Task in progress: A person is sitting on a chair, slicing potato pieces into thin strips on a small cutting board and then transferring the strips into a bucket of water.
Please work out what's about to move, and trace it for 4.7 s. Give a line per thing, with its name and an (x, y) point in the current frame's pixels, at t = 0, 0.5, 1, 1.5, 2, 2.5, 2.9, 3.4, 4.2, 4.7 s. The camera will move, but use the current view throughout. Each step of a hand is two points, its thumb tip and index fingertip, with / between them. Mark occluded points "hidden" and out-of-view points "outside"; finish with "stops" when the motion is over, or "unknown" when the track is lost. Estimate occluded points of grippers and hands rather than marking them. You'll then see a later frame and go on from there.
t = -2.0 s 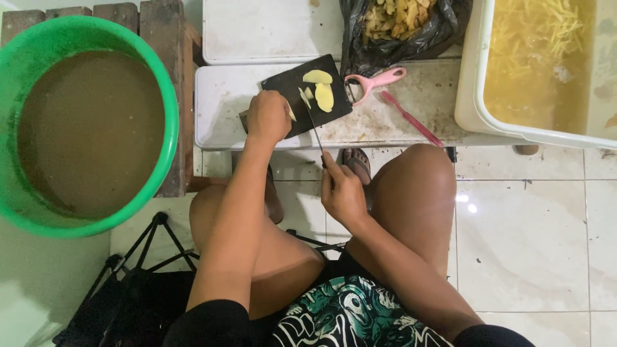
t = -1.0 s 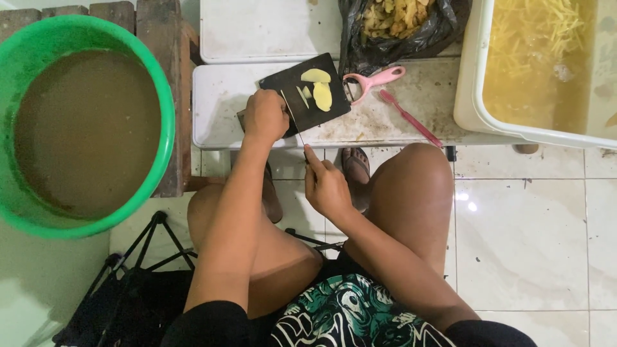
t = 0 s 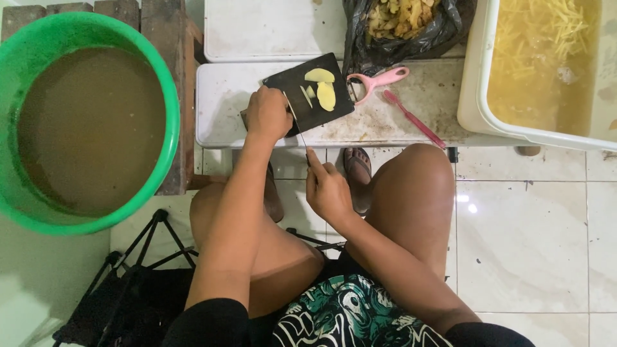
kitchen knife with dark handle: (302, 137) (306, 141) (314, 140) (303, 141) (303, 140) (304, 143) (303, 144) (307, 145) (316, 144) (322, 139)
pale yellow potato slice: (290, 110) (290, 109) (289, 110) (288, 108) (288, 107) (289, 110) (289, 110) (289, 110) (295, 111) (302, 102)
left hand: (285, 115)/(282, 114) (286, 115)/(284, 115) (284, 115)/(285, 114) (285, 116)/(284, 112) (286, 114)/(284, 112) (274, 114)/(275, 113) (274, 112)/(273, 110) (279, 113)/(275, 109) (287, 118)/(293, 116) (296, 120)/(300, 112)
right hand: (313, 171)/(309, 150) (318, 176)/(313, 156) (328, 177)/(323, 156) (315, 173)/(311, 153) (314, 171)/(311, 153) (317, 175)/(312, 155) (314, 175)/(310, 155) (321, 178)/(316, 157) (329, 171)/(318, 155) (333, 167)/(324, 150)

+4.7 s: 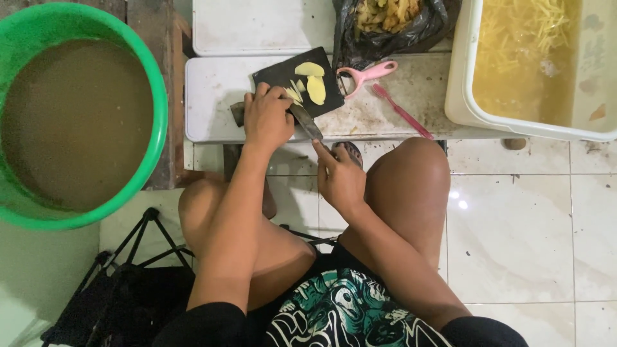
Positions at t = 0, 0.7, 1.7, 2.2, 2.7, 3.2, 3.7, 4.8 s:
kitchen knife with dark handle: (312, 131) (313, 136) (313, 130) (301, 137) (305, 132) (299, 133) (305, 140) (306, 140)
small potato piece: (300, 86) (302, 85) (279, 81) (270, 106) (273, 105) (274, 103) (274, 105) (279, 103)
left hand: (287, 113)/(291, 105) (296, 88)/(300, 82) (271, 80)/(284, 79) (265, 106)/(266, 94) (273, 105)/(274, 104) (273, 107)/(275, 103) (273, 105)/(278, 108) (271, 103)/(276, 113)

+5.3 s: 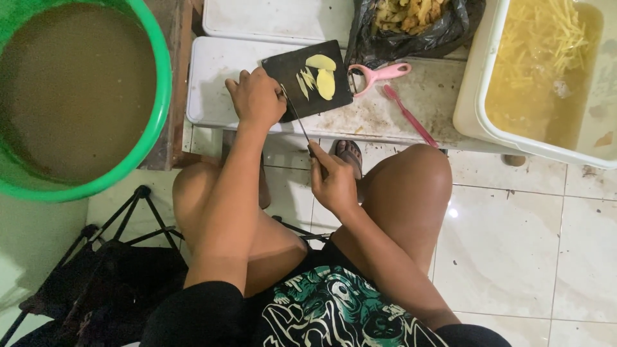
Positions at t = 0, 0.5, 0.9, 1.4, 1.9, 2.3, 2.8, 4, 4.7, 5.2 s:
kitchen knife with dark handle: (304, 132) (307, 134) (306, 137) (315, 129) (322, 127) (353, 114) (347, 115) (302, 124) (298, 126) (311, 130)
small potato piece: (282, 92) (284, 92) (284, 95) (294, 90) (303, 79) hidden hidden hidden hidden hidden
oval potato slice: (326, 84) (326, 84) (326, 84) (326, 84) (326, 84) (325, 83) (311, 79) (285, 97) stops
left hand: (277, 95)/(279, 97) (279, 97)/(279, 99) (268, 89)/(272, 87) (282, 93)/(287, 95) (299, 80)/(298, 78) (323, 88)/(312, 84) (309, 82)/(305, 80) (273, 100)/(274, 97) (274, 98)/(275, 105) (272, 97)/(276, 103)
right hand: (316, 161)/(311, 144) (321, 163)/(315, 146) (321, 165)/(314, 148) (326, 160)/(319, 143) (333, 160)/(329, 141) (356, 145)/(361, 123) (352, 147)/(356, 126) (313, 153)/(310, 135) (309, 152)/(304, 134) (324, 160)/(319, 143)

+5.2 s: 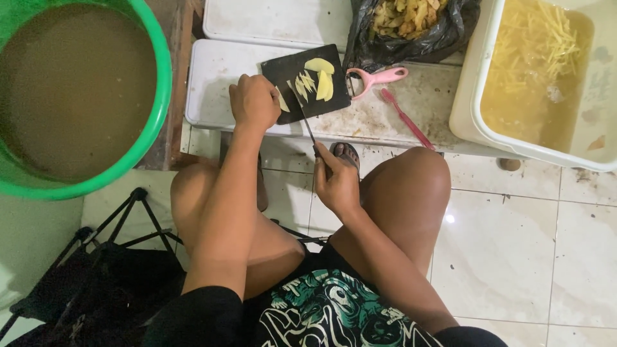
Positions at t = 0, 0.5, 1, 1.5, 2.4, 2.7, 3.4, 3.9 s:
kitchen knife with dark handle: (309, 130) (296, 128) (299, 133) (298, 129) (305, 136) (300, 132) (292, 130) (301, 132)
right hand: (322, 160)/(317, 143) (309, 156)/(303, 138) (312, 162)/(307, 146) (311, 157)/(306, 142) (315, 164)/(312, 148) (313, 159)/(307, 143) (303, 159)/(300, 143) (312, 160)/(309, 142)

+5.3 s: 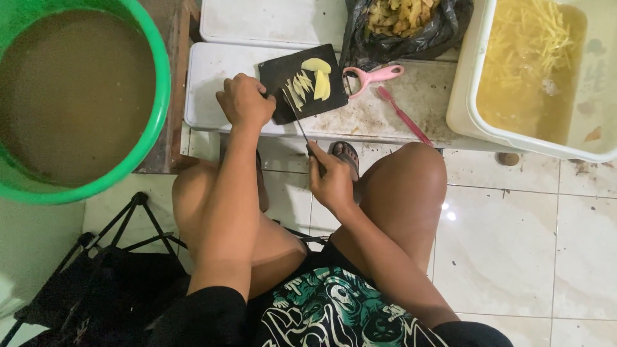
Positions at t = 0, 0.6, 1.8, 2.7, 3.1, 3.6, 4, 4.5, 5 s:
kitchen knife with dark handle: (302, 132) (303, 135) (305, 129) (348, 114) (353, 114) (351, 114) (337, 120) (304, 127) (311, 116)
oval potato slice: (320, 86) (320, 86) (320, 86) (321, 83) (320, 82) (318, 81) (289, 73) (260, 89) (276, 94)
left hand: (267, 97)/(263, 94) (278, 100)/(270, 94) (284, 97)/(272, 81) (322, 93)/(309, 83) (317, 92)/(314, 88) (316, 96)/(313, 88) (289, 79)/(291, 71) (250, 85)/(259, 85) (266, 94)/(267, 81)
right hand: (314, 159)/(311, 143) (315, 164)/(312, 146) (318, 156)/(308, 143) (361, 147)/(361, 127) (365, 143)/(363, 126) (363, 142)/(359, 126) (345, 140)/(343, 134) (316, 148)/(318, 136) (320, 136)/(321, 125)

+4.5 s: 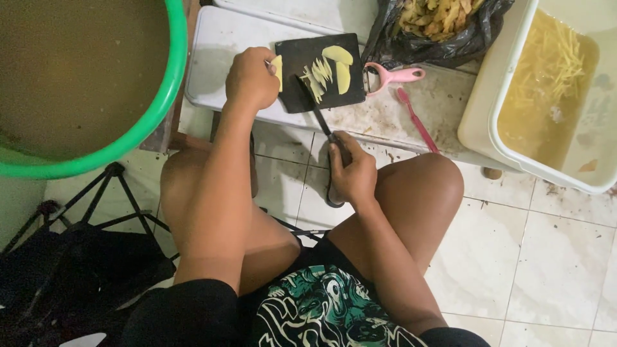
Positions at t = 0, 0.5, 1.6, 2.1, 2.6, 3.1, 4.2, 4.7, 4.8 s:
kitchen knife with dark handle: (323, 122) (333, 111) (316, 116) (315, 114) (322, 127) (328, 130) (319, 117) stops
oval potato slice: (277, 72) (292, 81) (304, 87) stops
left hand: (268, 67)/(277, 68) (283, 79)/(286, 65) (293, 83)/(292, 92) (290, 85)/(290, 93) (294, 87)/(293, 89) (295, 89)/(294, 89) (295, 90)/(296, 86) stops
right hand: (333, 147)/(336, 134) (340, 135)/(342, 122) (323, 147)/(322, 127) (316, 146)/(319, 123) (327, 158)/(326, 141) (336, 164)/(334, 148) (324, 148)/(323, 129) stops

